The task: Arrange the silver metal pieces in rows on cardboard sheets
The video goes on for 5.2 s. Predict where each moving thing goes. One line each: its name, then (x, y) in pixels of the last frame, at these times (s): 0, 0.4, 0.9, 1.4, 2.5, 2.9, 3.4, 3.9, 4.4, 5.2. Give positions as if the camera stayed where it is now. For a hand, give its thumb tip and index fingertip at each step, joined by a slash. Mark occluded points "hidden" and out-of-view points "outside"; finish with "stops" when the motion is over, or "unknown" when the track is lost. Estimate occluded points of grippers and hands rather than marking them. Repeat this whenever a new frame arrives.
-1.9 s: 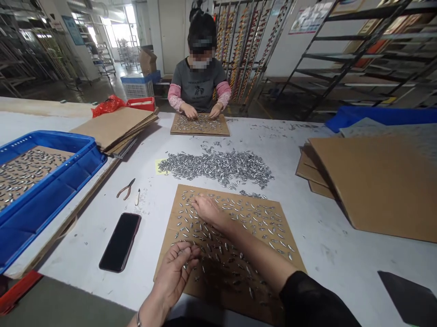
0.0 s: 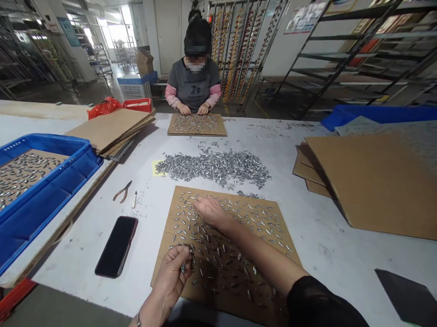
small handful of silver metal pieces: (185, 263) (187, 257) (184, 263) (183, 262) (159, 275) (160, 279) (174, 271) (172, 267) (178, 280) (178, 290)
left hand: (189, 249)/(188, 253) (196, 254)/(190, 253) (188, 247)/(184, 246) (187, 247)/(188, 248) (162, 260)/(160, 258) (165, 266)/(167, 257) (176, 262)/(174, 256) (173, 262)/(169, 257) (177, 264)/(189, 267) (180, 269)/(184, 274)
right hand: (198, 208)/(197, 210) (198, 254)/(196, 257) (210, 206)/(208, 209) (205, 207)/(202, 211) (197, 236)/(194, 240) (192, 235)/(191, 237) (189, 248)/(187, 253) (183, 220)/(184, 226) (186, 285)/(185, 290) (187, 221)/(189, 225)

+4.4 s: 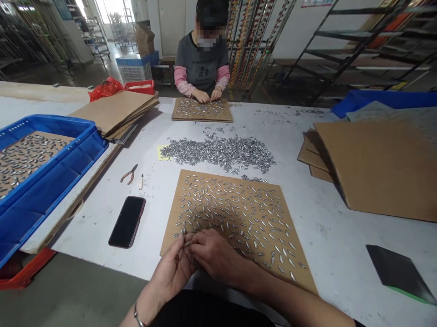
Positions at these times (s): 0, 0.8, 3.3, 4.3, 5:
small handful of silver metal pieces: (186, 249) (186, 257) (168, 258) (200, 285) (185, 253)
left hand: (185, 235)/(196, 238) (188, 240)/(191, 244) (168, 241)/(170, 244) (204, 274)/(206, 274) (191, 254)/(187, 251)
right hand: (192, 254)/(192, 258) (192, 201)/(194, 205) (189, 219)/(188, 222) (202, 287)/(199, 292) (226, 256)/(224, 261)

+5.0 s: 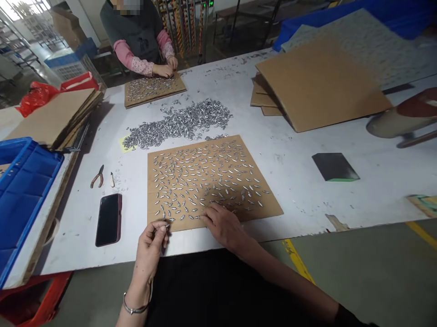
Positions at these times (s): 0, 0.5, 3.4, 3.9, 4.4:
cardboard sheet covered with silver pieces: (205, 182) (205, 182) (203, 184) (201, 184) (197, 186)
left hand: (169, 227)/(167, 225) (148, 227)/(151, 229) (143, 191)/(141, 194) unknown
right hand: (204, 215)/(204, 220) (203, 217)/(204, 222) (260, 165)/(255, 173) (256, 163)/(255, 169) (257, 159)/(255, 166)

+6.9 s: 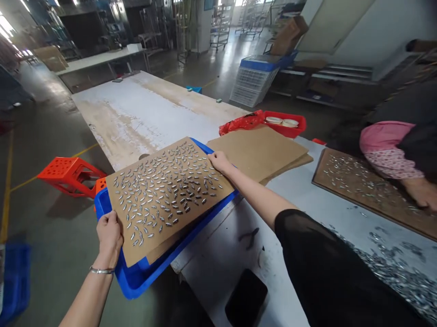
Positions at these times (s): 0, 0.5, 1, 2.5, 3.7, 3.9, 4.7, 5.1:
cardboard sheet covered with silver pieces: (169, 193) (166, 197) (168, 200) (175, 201) stops
cardboard sheet with gray backing: (258, 150) (258, 150) (258, 150) (253, 149) (334, 136) hidden hidden outside
left hand: (115, 211)/(115, 216) (124, 219)/(124, 224) (129, 222)/(129, 225) (134, 225)/(128, 220) unknown
right hand: (208, 155)/(210, 162) (203, 160)/(203, 165) (204, 163)/(204, 168) (256, 174)/(261, 163) (409, 176)/(392, 158) unknown

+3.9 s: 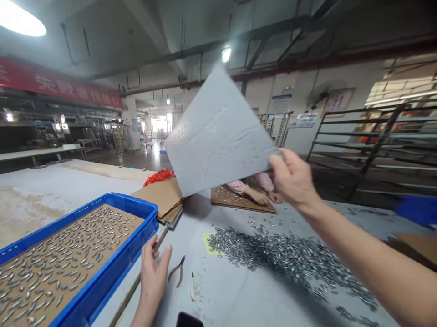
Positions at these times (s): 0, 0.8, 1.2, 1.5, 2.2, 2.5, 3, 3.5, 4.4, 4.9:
cardboard sheet with gray backing: (218, 138) hidden outside outside outside stops
handful of silver metal pieces: hidden hidden hidden hidden hidden hidden hidden hidden (293, 245) (312, 246)
left hand: (167, 248)/(156, 240) outside outside outside outside outside outside outside outside outside

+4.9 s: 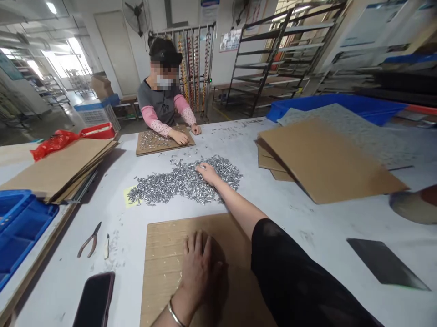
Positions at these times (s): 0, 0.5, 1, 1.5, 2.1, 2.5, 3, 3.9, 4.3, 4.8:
handful of silver metal pieces: (201, 167) (196, 240) (204, 271) (205, 284) (216, 284) (203, 279) (217, 272) (217, 272) (215, 281) (215, 285)
handful of silver metal pieces: hidden hidden hidden hidden hidden hidden (204, 185) (208, 195) (218, 226) (226, 231)
left hand: (217, 259)/(211, 238) (181, 234)/(183, 226) (205, 288)/(207, 273) (190, 300)/(196, 292) (185, 264)/(189, 253) outside/(200, 324) (182, 258)/(186, 252) (183, 256)/(186, 252) (213, 258)/(211, 243) (214, 298)/(218, 281)
right hand: (195, 166)/(197, 166) (194, 244)/(191, 238) (220, 290)/(206, 272) (220, 287)/(207, 278) (265, 290)/(243, 279) (236, 259)/(223, 255) (189, 196)/(195, 178) (205, 198)/(205, 197) (226, 236)/(218, 227) (239, 256)/(231, 236)

